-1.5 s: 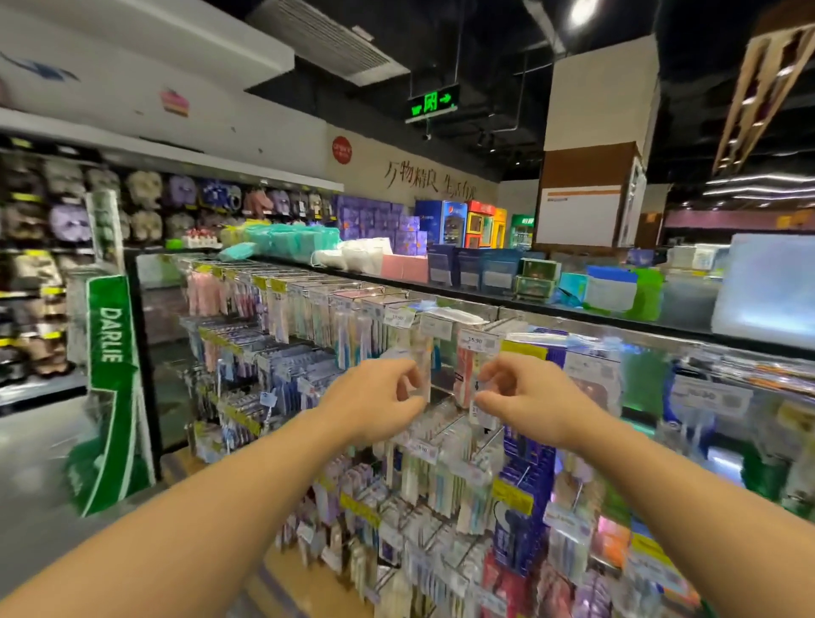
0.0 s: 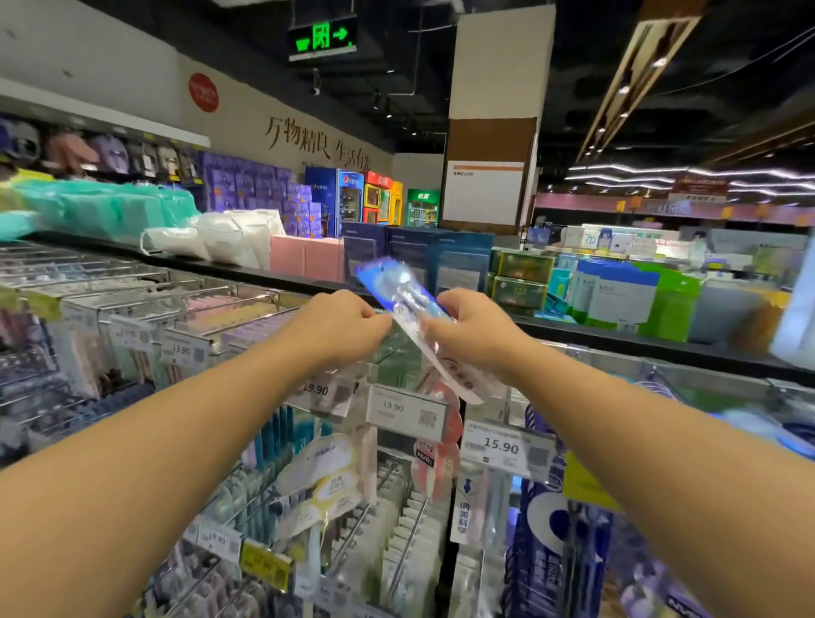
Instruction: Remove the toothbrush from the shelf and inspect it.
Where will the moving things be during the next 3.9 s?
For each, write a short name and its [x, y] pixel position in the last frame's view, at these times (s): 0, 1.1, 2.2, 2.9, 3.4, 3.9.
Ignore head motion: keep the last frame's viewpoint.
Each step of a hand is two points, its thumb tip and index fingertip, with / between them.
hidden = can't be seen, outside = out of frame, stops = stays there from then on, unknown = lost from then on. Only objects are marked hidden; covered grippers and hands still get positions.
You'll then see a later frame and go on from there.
blue and white Sensodyne toothbrush pack: [420, 329] [628, 289] [609, 290] outside outside outside
blue and white Sensodyne toothbrush pack: hidden [634, 428] [745, 332] outside hidden hidden
left hand: [390, 313]/[372, 342] [636, 286]/[633, 272] [625, 245]/[615, 251] outside outside outside
right hand: [423, 322]/[429, 322] [741, 446]/[701, 402] outside/[813, 303] outside outside outside

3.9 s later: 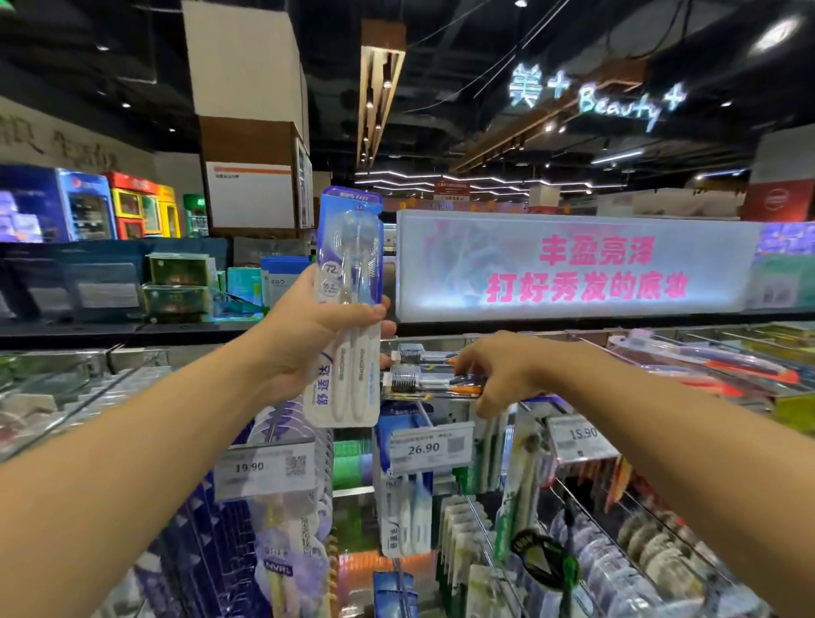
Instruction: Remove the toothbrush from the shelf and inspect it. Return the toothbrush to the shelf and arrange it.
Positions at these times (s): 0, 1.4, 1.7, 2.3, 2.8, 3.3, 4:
blue and white Sensodyne toothbrush pack: [346, 308] [339, 304] [366, 301] [377, 304] hidden hidden hidden
black and blue Systema toothbrush pack: [452, 381] [457, 296] [449, 234] [479, 353] outside hidden hidden
black and blue Systema toothbrush pack: [433, 356] [451, 297] [439, 250] [457, 398] outside hidden hidden
left hand: [385, 315]/[371, 270] [366, 291]/[357, 263] [381, 287]/[350, 261] [398, 324]/[466, 350] outside/[347, 536] unknown
right hand: [477, 414]/[453, 371] [442, 314]/[454, 288] [402, 256]/[411, 265] [446, 343]/[428, 373] outside/[403, 584] unknown

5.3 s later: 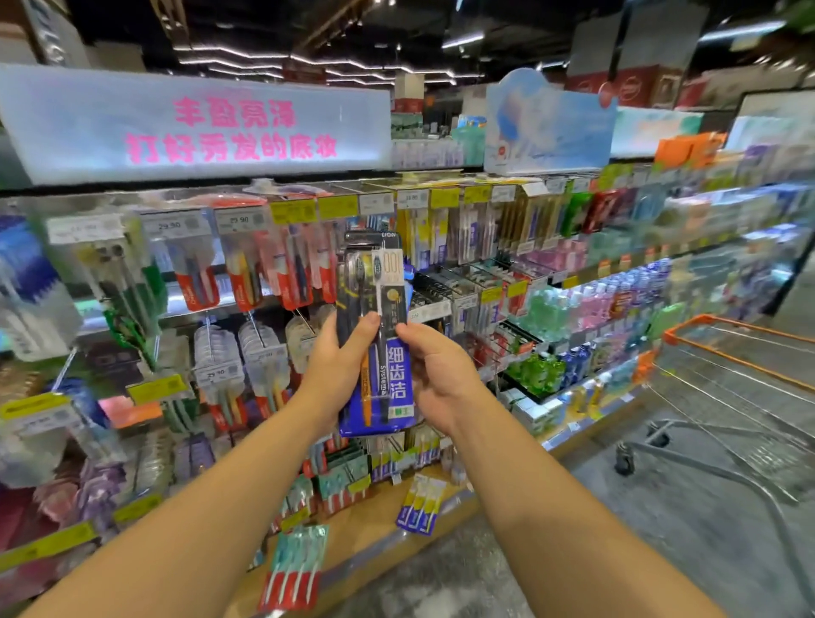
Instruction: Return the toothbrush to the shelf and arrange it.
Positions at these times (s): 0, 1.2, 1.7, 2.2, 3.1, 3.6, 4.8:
black and blue Systema toothbrush pack: [379, 334] [411, 295] [427, 297] [457, 301] [382, 330] [266, 388] [360, 396]
left hand: [375, 314]/[374, 314] [406, 280]/[399, 280] [421, 284]/[404, 285] [440, 289]/[446, 291] [354, 334]/[353, 324] [238, 396]/[246, 381] [346, 402]/[343, 394]
right hand: [392, 333]/[385, 332] [422, 291]/[414, 290] [431, 293]/[425, 293] [461, 292]/[456, 291] [388, 316]/[391, 311] [266, 374]/[267, 369] [365, 394]/[362, 392]

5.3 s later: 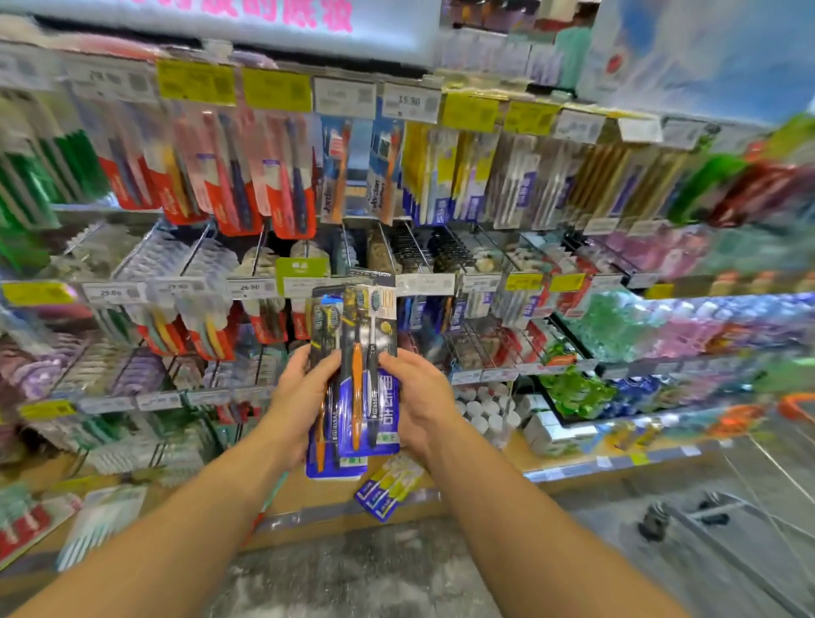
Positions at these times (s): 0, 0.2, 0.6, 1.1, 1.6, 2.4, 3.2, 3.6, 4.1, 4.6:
black and blue Systema toothbrush pack: [369, 367] [425, 371] [516, 377] [561, 385] [538, 375] [486, 371] [474, 364] [479, 365] [476, 344] [466, 327]
black and blue Systema toothbrush pack: [327, 382] [374, 385] [462, 386] [507, 396] [489, 390] [450, 382] [440, 378] [444, 382] [445, 377] [436, 357]
left hand: [345, 353]/[340, 351] [393, 356]/[382, 347] [476, 363]/[461, 357] [544, 379]/[508, 366] [512, 369]/[490, 361] [466, 365]/[450, 353] [459, 365]/[436, 349] [462, 371]/[438, 352] [455, 360]/[447, 356] [449, 346]/[440, 336]
right hand: [375, 363]/[375, 360] [425, 367]/[428, 362] [511, 375]/[511, 372] [548, 380]/[540, 381] [520, 331]/[519, 332] [476, 321]/[470, 323] [476, 315]/[478, 303] [480, 317]/[480, 312] [479, 297]/[479, 293] [474, 281]/[472, 276]

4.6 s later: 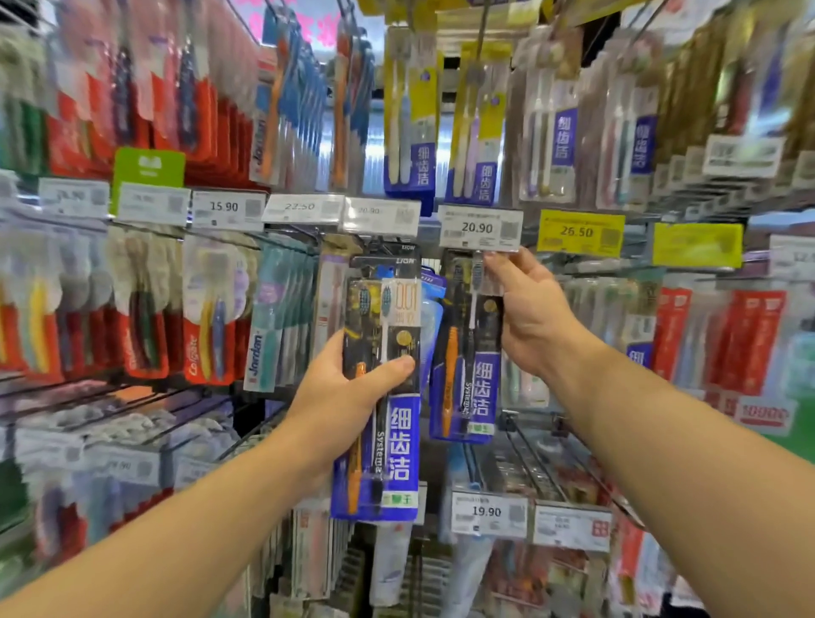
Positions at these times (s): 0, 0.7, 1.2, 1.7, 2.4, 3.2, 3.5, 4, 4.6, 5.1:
blue and white Sensodyne toothbrush pack: [430, 325] [430, 316] [425, 318] [437, 326] [393, 371] [344, 420] [314, 409] [261, 398] [282, 390] [325, 403]
blue and white Sensodyne toothbrush pack: hidden hidden hidden hidden hidden [358, 291] [332, 278] [286, 254] [298, 254] [327, 269]
black and blue Systema toothbrush pack: [381, 389] [384, 388] [383, 390] [394, 400] [415, 420] [471, 417] [418, 377] [376, 338] [380, 335] [375, 315]
left hand: [411, 356]/[395, 338] [412, 348]/[397, 332] [407, 353]/[395, 336] [421, 361]/[405, 342] [413, 369]/[411, 362] [351, 368]/[350, 353] [319, 353]/[317, 346] [264, 347]/[269, 336] [281, 346]/[281, 334] [318, 361]/[321, 350]
right hand: [483, 255]/[476, 242] [473, 255]/[484, 261] [475, 263]/[494, 269] [439, 304]/[446, 315] [420, 366]/[441, 323] [467, 344]/[476, 300] [408, 310]/[416, 261] [377, 279]/[392, 233] [391, 284]/[405, 252] [356, 332]/[345, 346]

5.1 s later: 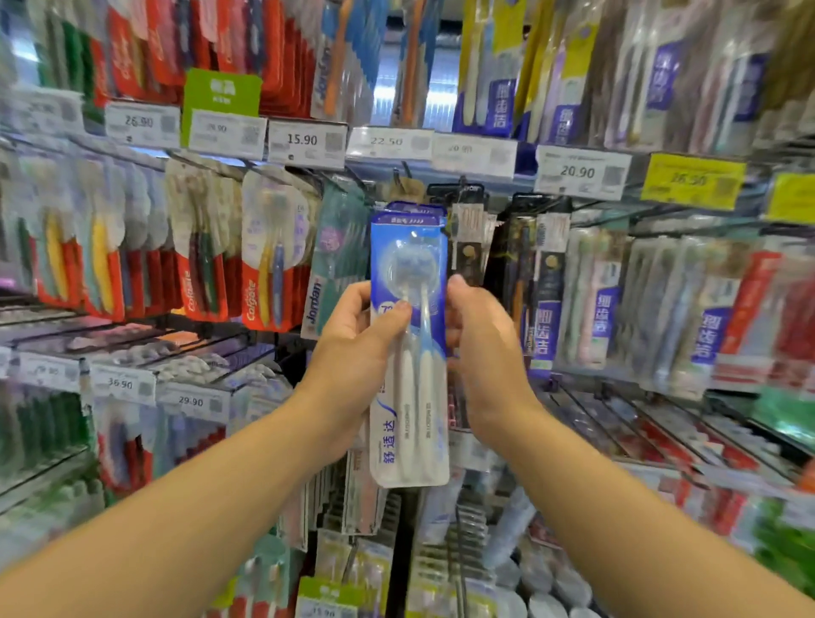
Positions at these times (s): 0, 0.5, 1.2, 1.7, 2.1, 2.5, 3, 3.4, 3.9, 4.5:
blue and white Sensodyne toothbrush pack: [410, 349] [493, 382] [490, 373] [351, 316] [262, 185] outside hidden hidden hidden hidden
blue and white Sensodyne toothbrush pack: [418, 210] [500, 230] [392, 223] [299, 217] outside outside outside hidden hidden hidden
left hand: [405, 306]/[407, 295] [486, 320]/[491, 308] [470, 385]/[517, 403] [317, 338]/[392, 356] [228, 202]/[283, 223] outside unknown
right hand: [445, 278]/[427, 294] [531, 343]/[502, 371] [529, 340]/[469, 343] [402, 296]/[323, 305] [287, 138]/[261, 181] outside unknown

